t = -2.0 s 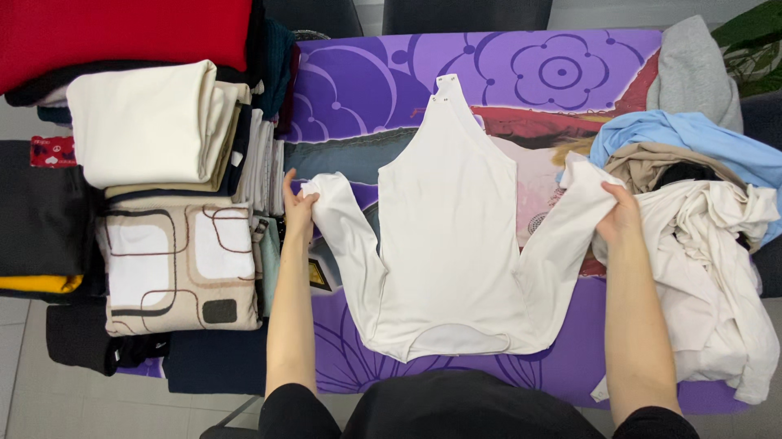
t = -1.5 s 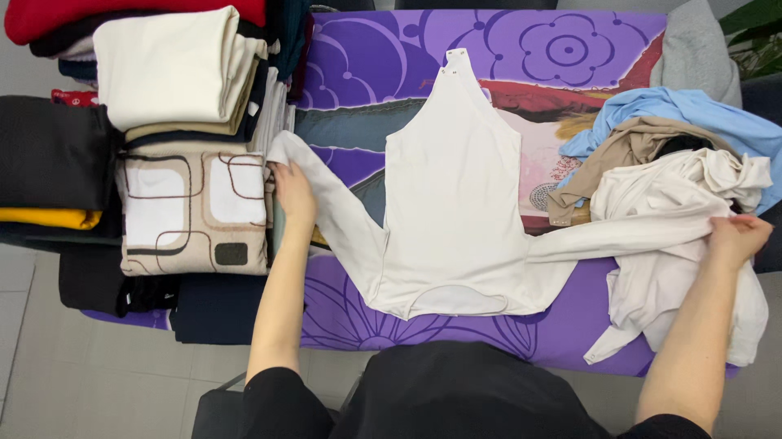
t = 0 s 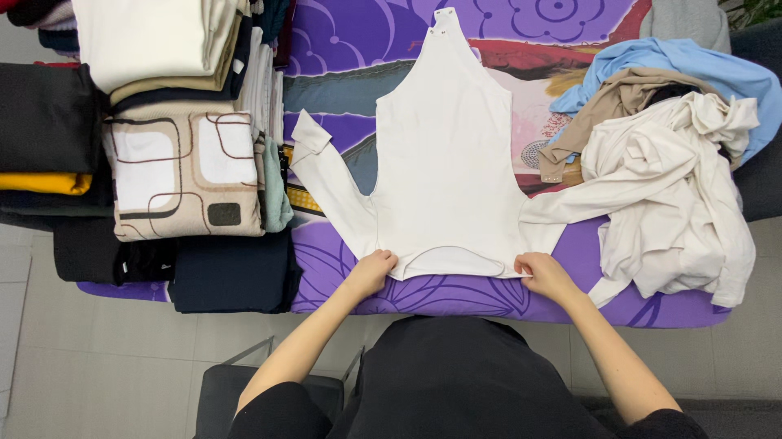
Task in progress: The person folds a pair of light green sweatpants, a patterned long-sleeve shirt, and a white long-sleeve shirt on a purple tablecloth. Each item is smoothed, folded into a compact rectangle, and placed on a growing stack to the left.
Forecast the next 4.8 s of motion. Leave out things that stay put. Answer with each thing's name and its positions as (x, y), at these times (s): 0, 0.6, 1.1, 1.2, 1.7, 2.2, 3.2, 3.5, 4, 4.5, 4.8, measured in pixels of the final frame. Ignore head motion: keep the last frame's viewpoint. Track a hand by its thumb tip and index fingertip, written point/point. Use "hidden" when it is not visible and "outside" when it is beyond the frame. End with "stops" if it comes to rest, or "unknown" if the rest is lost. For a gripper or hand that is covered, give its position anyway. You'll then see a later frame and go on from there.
white long-sleeve bodysuit shirt: (445, 173) (443, 182) (443, 180) (444, 180) (443, 186) (442, 186) (443, 183) (443, 191) (446, 195) (445, 177) (443, 196)
left hand: (381, 274)/(393, 269) (403, 242)/(414, 224) (406, 207)/(390, 186) (401, 206)/(384, 187) (425, 172)/(412, 150) (443, 154)/(434, 129) (389, 124)/(376, 105) (376, 126)/(366, 107) (380, 129)/(371, 112) (384, 125)/(374, 111) (383, 119)/(374, 109)
right hand: (527, 284)/(522, 276) (500, 240)/(491, 225) (486, 208)/(501, 184) (495, 206)/(515, 185) (459, 173)/(469, 149) (438, 156)/(445, 132) (485, 123)/(497, 99) (467, 83)/(481, 53) (436, 58)/(447, 50) (441, 97)/(444, 83) (446, 183)/(433, 175)

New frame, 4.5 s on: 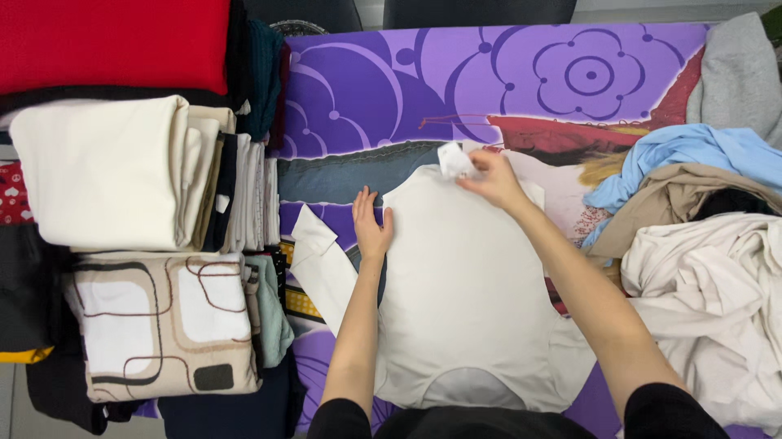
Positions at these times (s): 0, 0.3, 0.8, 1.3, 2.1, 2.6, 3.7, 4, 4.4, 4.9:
white long-sleeve bodysuit shirt: (462, 280) (457, 291) (456, 292) (457, 294) (460, 291) (460, 292) (469, 359) (464, 307) (461, 286) (463, 292)
left hand: (390, 209)/(378, 192) (389, 205)/(378, 191) (385, 203)/(377, 190) (394, 214)/(385, 193) (432, 217)/(408, 192) (320, 237)/(314, 226) (477, 364)/(485, 334) (499, 403)/(523, 379) (367, 352)/(356, 325) (387, 372)/(401, 361)
right hand: (456, 187)/(459, 170) (461, 273)/(446, 267) (458, 286)/(453, 276) (468, 277)/(469, 265) (488, 211)/(506, 185) (524, 276)/(537, 246) (555, 291)/(504, 286) (579, 299)/(558, 296) (554, 301)/(564, 291) (587, 298)/(603, 288)

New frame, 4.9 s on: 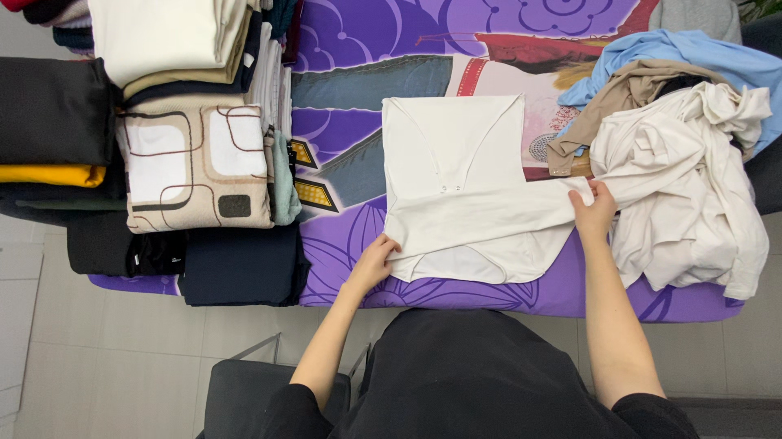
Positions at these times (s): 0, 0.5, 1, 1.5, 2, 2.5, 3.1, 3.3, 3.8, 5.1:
left hand: (386, 265)/(399, 254) (409, 220)/(411, 197) (419, 222)/(410, 198) (399, 217)/(390, 197) (451, 222)/(456, 198) (480, 231)/(481, 204) (409, 189)/(422, 187) (354, 181)/(393, 174) (375, 165)/(377, 171) (345, 177)/(340, 178)
right hand: (568, 191)/(582, 181) (582, 181)/(592, 170) (576, 185)/(592, 172) (465, 218)/(470, 197) (464, 215)/(462, 209) (686, 157)/(700, 154) (608, 140)/(614, 145) (519, 170)/(507, 170) (526, 235)/(524, 229) (497, 216)/(496, 195)

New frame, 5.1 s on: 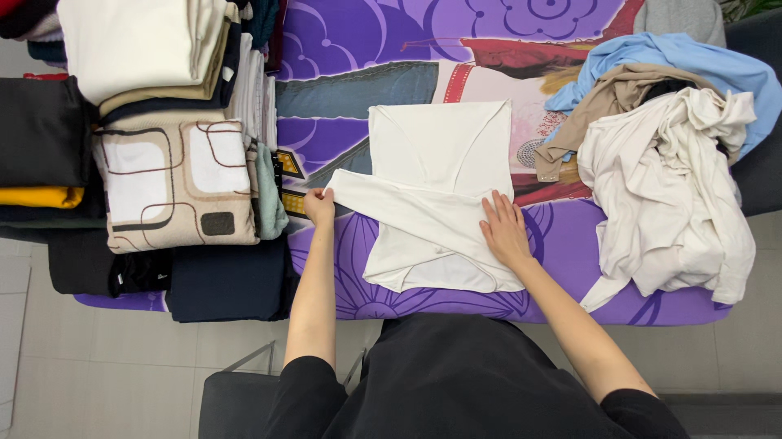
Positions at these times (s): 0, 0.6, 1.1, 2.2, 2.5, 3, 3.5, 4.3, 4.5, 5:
white long-sleeve bodysuit shirt: (441, 198) (442, 196) (444, 197) (441, 197) (443, 197) (444, 197) (445, 212) (440, 191) (439, 190) (439, 180)
left hand: (332, 186)/(327, 188) (349, 198)/(339, 199) (400, 212)/(386, 191) (373, 237)/(378, 213) (363, 273)/(374, 245) (374, 263)/(377, 260) (367, 277)/(372, 274) (383, 162)/(383, 166) (382, 163)/(381, 161) (380, 153)/(375, 144)
right hand: (486, 224)/(484, 202) (479, 227)/(483, 201) (516, 213)/(532, 186) (513, 228)/(498, 211) (526, 265)/(507, 255) (528, 265)/(513, 254) (542, 278)/(526, 267) (498, 160)/(500, 167) (497, 160)/(503, 158) (504, 142)/(511, 139)

